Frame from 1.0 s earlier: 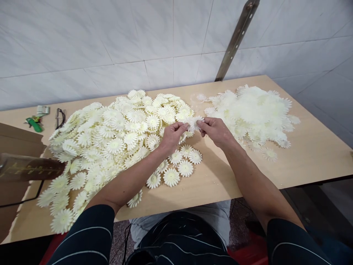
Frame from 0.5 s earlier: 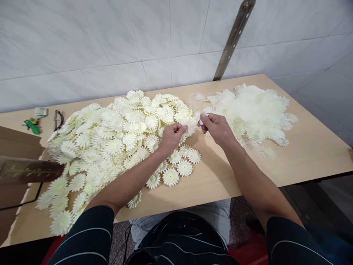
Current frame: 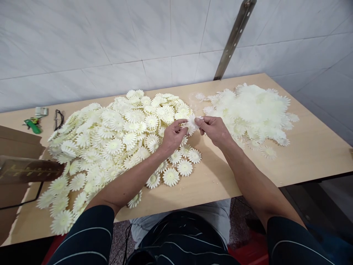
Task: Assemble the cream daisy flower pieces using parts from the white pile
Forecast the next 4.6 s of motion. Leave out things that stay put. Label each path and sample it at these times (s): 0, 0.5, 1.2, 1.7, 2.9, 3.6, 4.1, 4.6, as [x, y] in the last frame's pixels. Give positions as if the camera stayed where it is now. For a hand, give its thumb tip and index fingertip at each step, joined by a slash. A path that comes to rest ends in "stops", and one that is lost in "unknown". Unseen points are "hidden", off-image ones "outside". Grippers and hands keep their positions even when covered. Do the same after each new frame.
left hand: [190, 128]/[189, 122] [187, 126]/[190, 120] [193, 124]/[189, 129] [189, 121]/[186, 128] [191, 124]/[188, 128] [188, 122]/[188, 126] [187, 122]/[187, 125] [194, 131]/[195, 131]
right hand: [194, 117]/[201, 130] [196, 115]/[203, 128] [187, 126]/[203, 133] [198, 119]/[211, 132] [185, 128]/[193, 132] [190, 123]/[201, 131] [193, 118]/[201, 130] [194, 123]/[199, 126]

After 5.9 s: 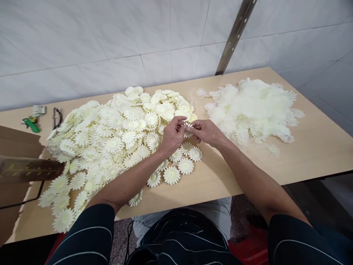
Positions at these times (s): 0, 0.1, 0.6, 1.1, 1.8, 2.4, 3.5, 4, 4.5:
white daisy petal piece: hidden hidden hidden hidden hidden hidden [225, 110] [192, 121] [193, 121]
left hand: [185, 125]/[187, 119] [186, 123]/[187, 120] [190, 119]/[185, 127] stops
right hand: [180, 128]/[191, 133] [182, 127]/[192, 132] [185, 124]/[195, 130] [185, 123]/[198, 132] [189, 117]/[198, 131] [188, 120]/[197, 114] [214, 107]/[217, 105] [186, 121]/[193, 126] [187, 120]/[201, 130]

